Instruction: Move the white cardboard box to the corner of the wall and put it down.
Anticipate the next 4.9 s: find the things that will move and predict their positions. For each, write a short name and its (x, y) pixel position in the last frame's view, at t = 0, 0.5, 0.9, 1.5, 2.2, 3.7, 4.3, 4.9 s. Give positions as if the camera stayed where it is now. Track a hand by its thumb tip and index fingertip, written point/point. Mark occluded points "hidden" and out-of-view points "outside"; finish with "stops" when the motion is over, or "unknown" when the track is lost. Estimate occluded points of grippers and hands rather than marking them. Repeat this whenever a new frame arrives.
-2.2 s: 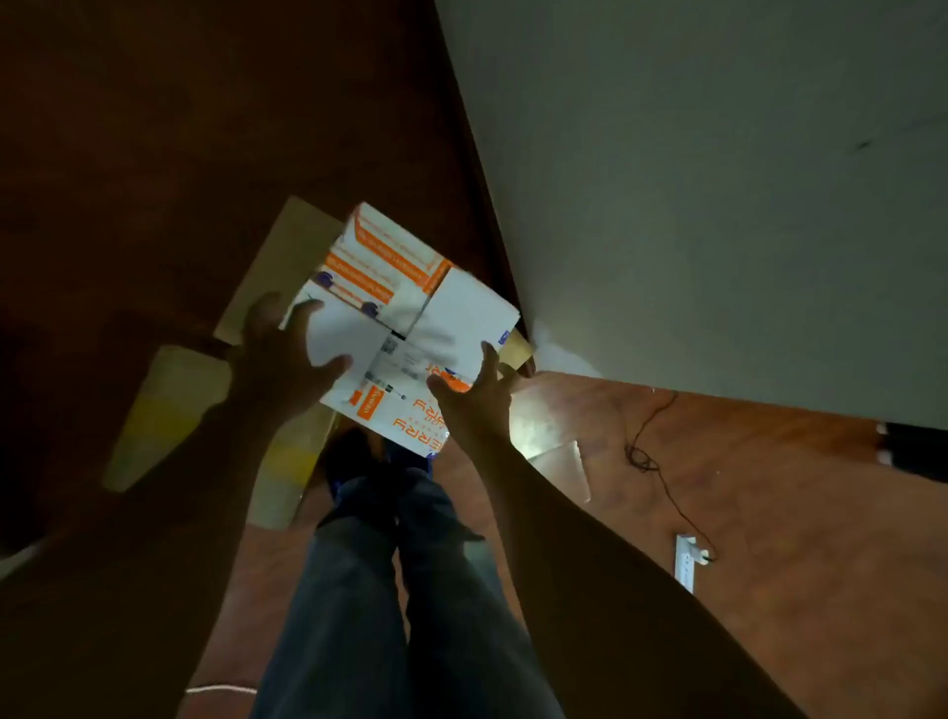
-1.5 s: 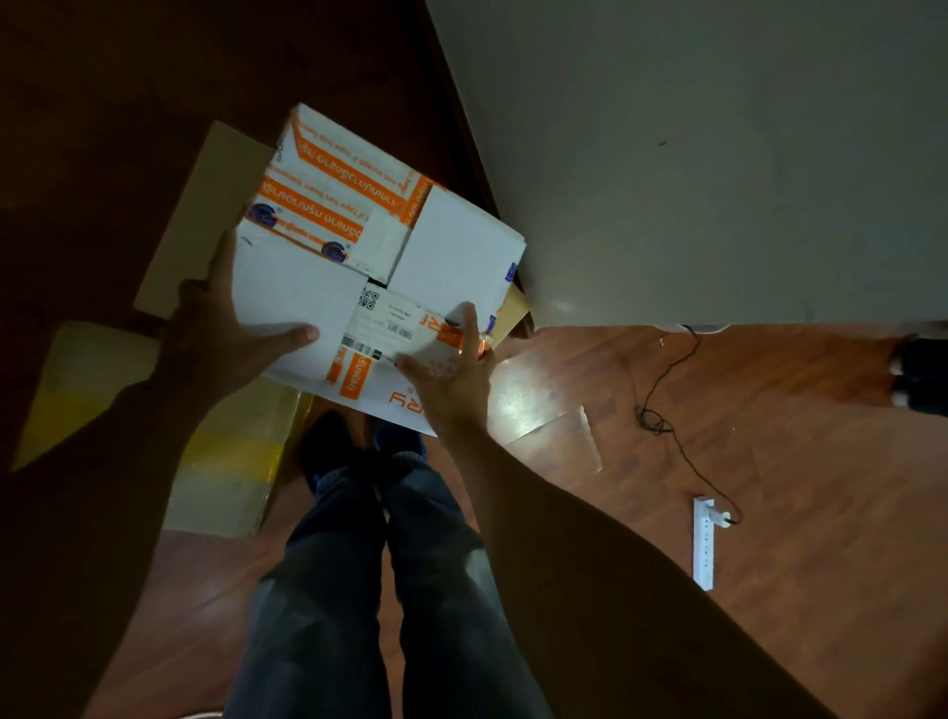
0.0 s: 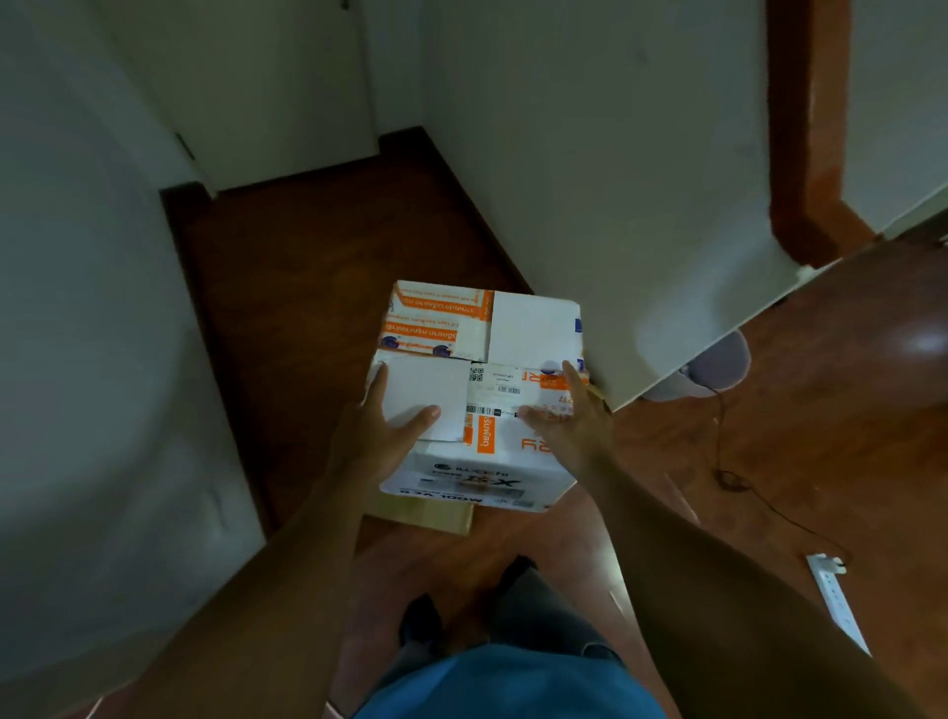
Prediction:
white cardboard box with orange tape: (477, 393) (417, 334) (385, 250) (275, 133) (300, 59) (221, 64) (239, 187) (247, 179)
left hand: (437, 407)/(380, 368) (378, 342)/(325, 319) (342, 245)/(309, 227) (228, 125)/(206, 116) (267, 50)/(234, 58) (231, 77)/(216, 113) (257, 201)/(236, 223) (257, 192)/(236, 208)
right hand: (517, 408)/(563, 363) (453, 329)/(487, 304) (411, 245)/(453, 234) (299, 132)/(347, 126) (326, 50)/(354, 52) (226, 58)/(202, 56) (244, 187)/(222, 176) (247, 183)/(224, 172)

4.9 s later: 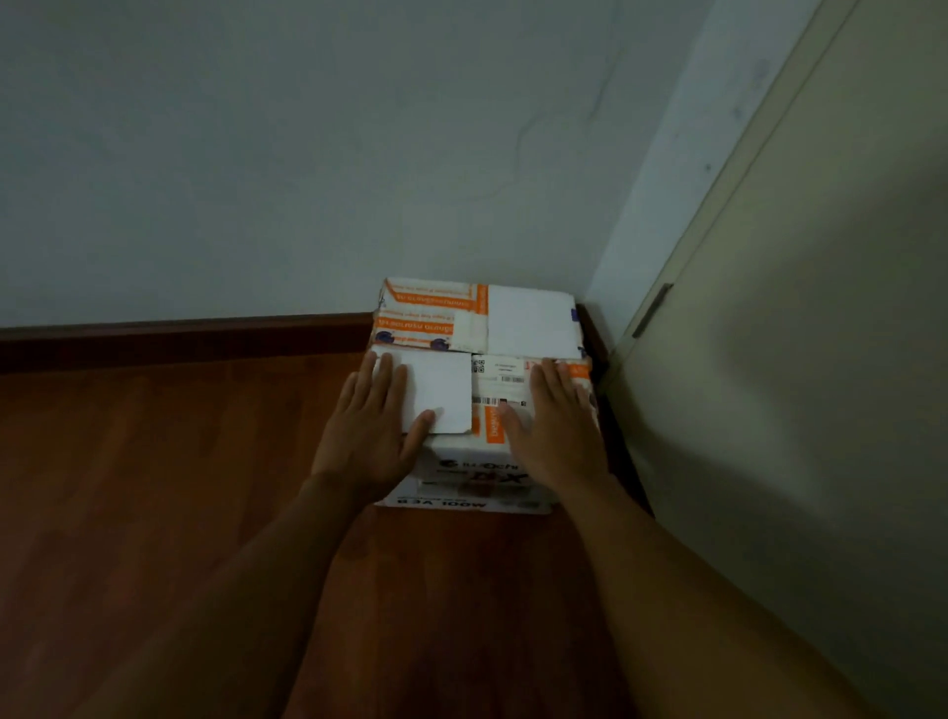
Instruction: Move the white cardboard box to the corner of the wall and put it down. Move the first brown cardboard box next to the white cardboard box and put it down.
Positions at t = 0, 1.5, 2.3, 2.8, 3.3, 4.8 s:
white cardboard box with orange tape: (477, 390) (529, 374) (495, 362) stops
left hand: (430, 413)/(397, 362) (489, 371)/(461, 336) outside outside unknown
right hand: (502, 402)/(541, 357) (551, 336)/(569, 309) (100, 366)/(115, 364) outside outside outside

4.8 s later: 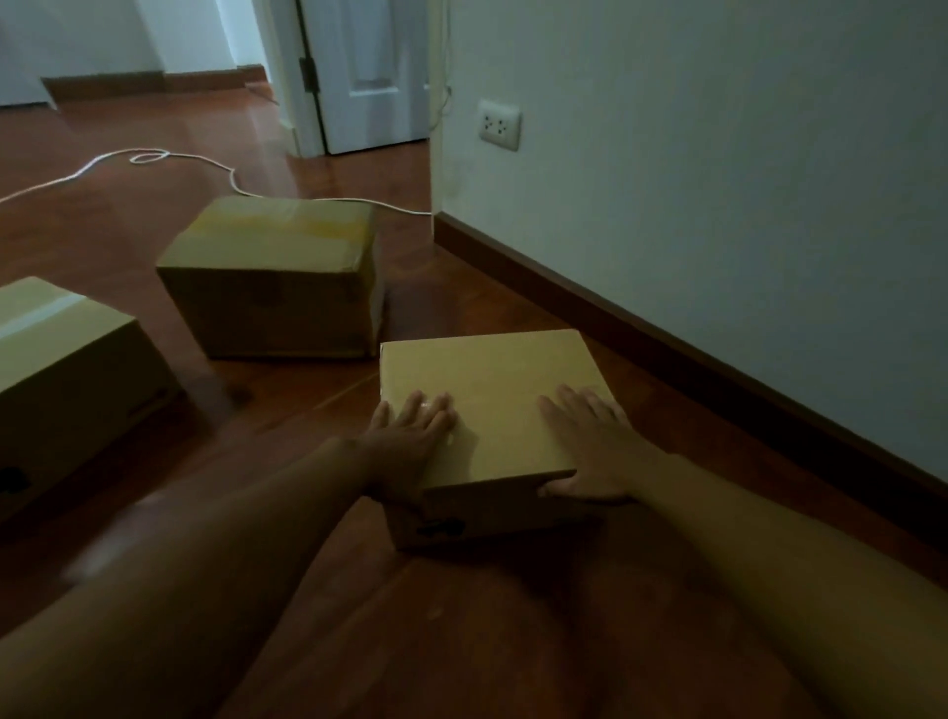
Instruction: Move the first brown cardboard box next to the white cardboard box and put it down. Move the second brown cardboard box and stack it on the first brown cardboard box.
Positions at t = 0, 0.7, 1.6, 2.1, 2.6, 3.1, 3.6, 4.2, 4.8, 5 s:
plain brown cardboard box: (496, 430) (675, 448) outside outside outside outside outside hidden hidden hidden
left hand: (432, 508)/(455, 401) (597, 518)/(622, 416) (854, 621)/(892, 509) (871, 600)/(907, 491) (873, 595)/(904, 486) (762, 520)/(782, 410) (485, 397)/(496, 331) (257, 382)/(255, 322) (195, 363)/(186, 309) (209, 351)/(199, 303)
right hand: (536, 489)/(543, 393) (689, 544)/(729, 439) outside outside outside (837, 487)/(900, 437) (587, 381)/(606, 330) (342, 348)/(355, 319) (263, 313)/(280, 293) (285, 321)/(297, 292)

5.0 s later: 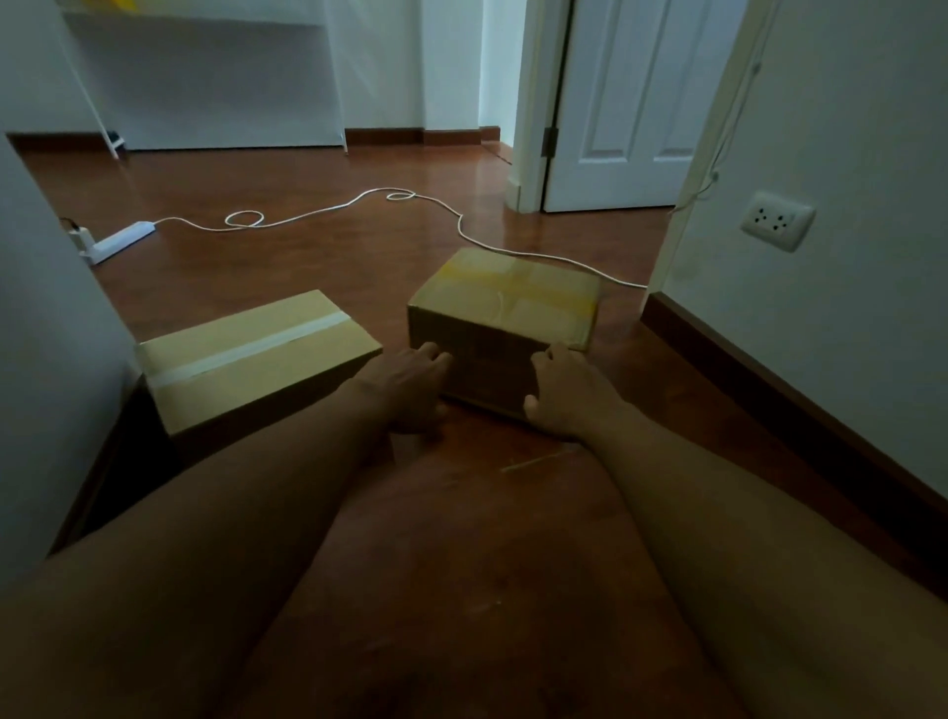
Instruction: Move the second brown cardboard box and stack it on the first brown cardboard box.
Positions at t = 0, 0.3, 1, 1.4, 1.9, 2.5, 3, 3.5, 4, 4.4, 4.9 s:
brown cardboard box with yellow tape: (504, 326) (504, 326) (504, 326) (504, 332) (499, 344) (505, 377) (535, 405) (530, 406) (535, 419) (572, 443) (645, 468)
left hand: (450, 408)/(451, 357) (472, 382)/(473, 332) (476, 378)/(475, 312) (481, 377)/(478, 314) (478, 386)/(474, 342) (439, 415)/(436, 334) (470, 440)/(463, 362) (472, 371)/(442, 353) (475, 391)/(437, 368) (508, 398)/(502, 392) (583, 416)/(582, 414)
right hand: (524, 398)/(538, 368) (537, 375)/(553, 345) (531, 388)/(552, 328) (522, 385)/(555, 325) (523, 396)/(551, 341) (531, 418)/(553, 368) (601, 415)/(617, 392) (615, 389)/(654, 395) (622, 406)/(633, 412) (677, 452)/(700, 457) (769, 502)/(788, 506)

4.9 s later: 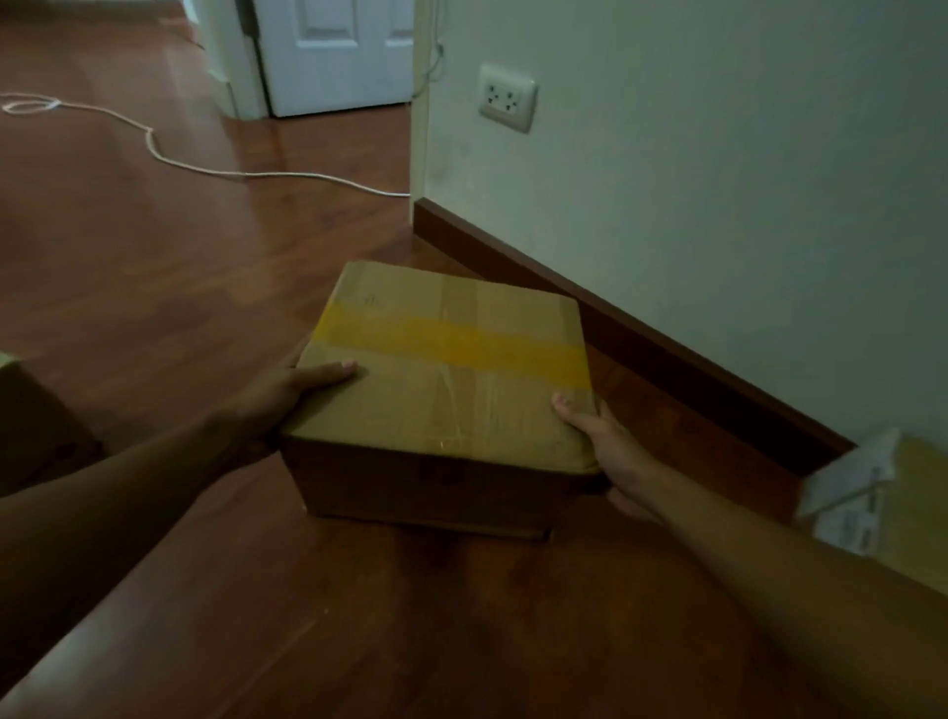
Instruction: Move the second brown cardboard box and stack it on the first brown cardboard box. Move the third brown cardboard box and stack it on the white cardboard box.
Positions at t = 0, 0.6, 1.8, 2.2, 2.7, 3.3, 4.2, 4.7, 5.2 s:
brown cardboard box with yellow tape: (441, 397) (482, 413) outside outside outside outside hidden hidden hidden
brown cardboard box with white tape: (41, 430) (41, 430) (41, 430) (41, 430) (41, 430) (41, 430) (41, 430) (41, 430) outside
left hand: (354, 368)/(358, 363) (399, 385)/(393, 347) outside outside outside outside outside outside outside
right hand: (549, 396)/(565, 389) (619, 397)/(614, 410) outside outside outside outside (135, 436)/(179, 374) outside (43, 538)/(21, 408)

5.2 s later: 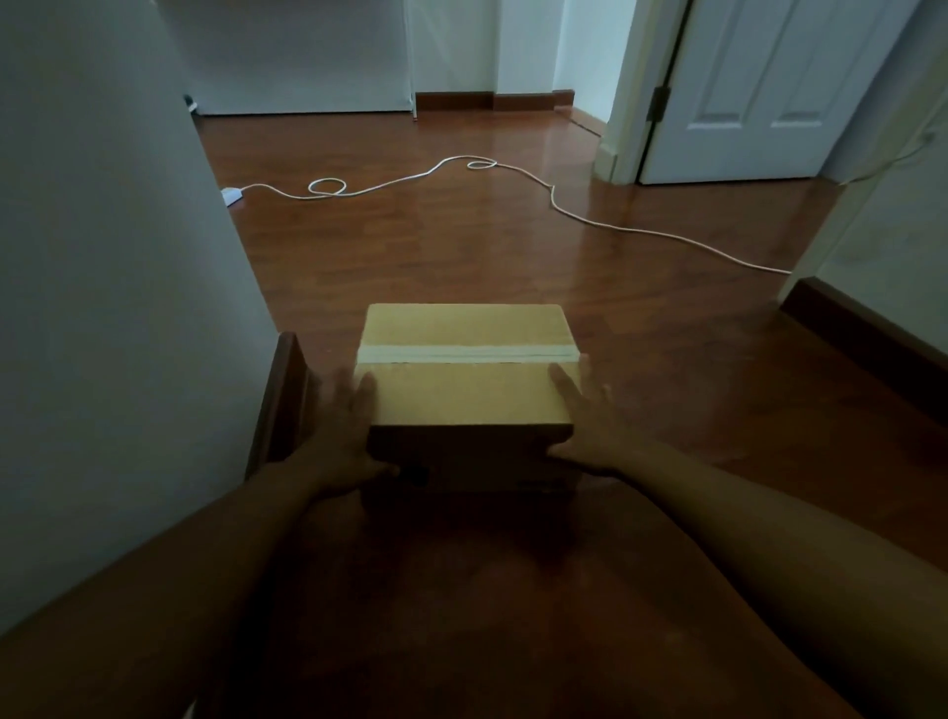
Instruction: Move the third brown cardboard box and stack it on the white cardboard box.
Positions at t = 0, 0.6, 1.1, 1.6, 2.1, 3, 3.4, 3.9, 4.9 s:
brown cardboard box with white tape: (468, 393) (573, 411) outside hidden hidden hidden hidden hidden hidden
left hand: (397, 471)/(374, 365) (517, 401)/(478, 333) outside unknown
right hand: (543, 454)/(555, 364) (658, 449)/(685, 376) outside unknown

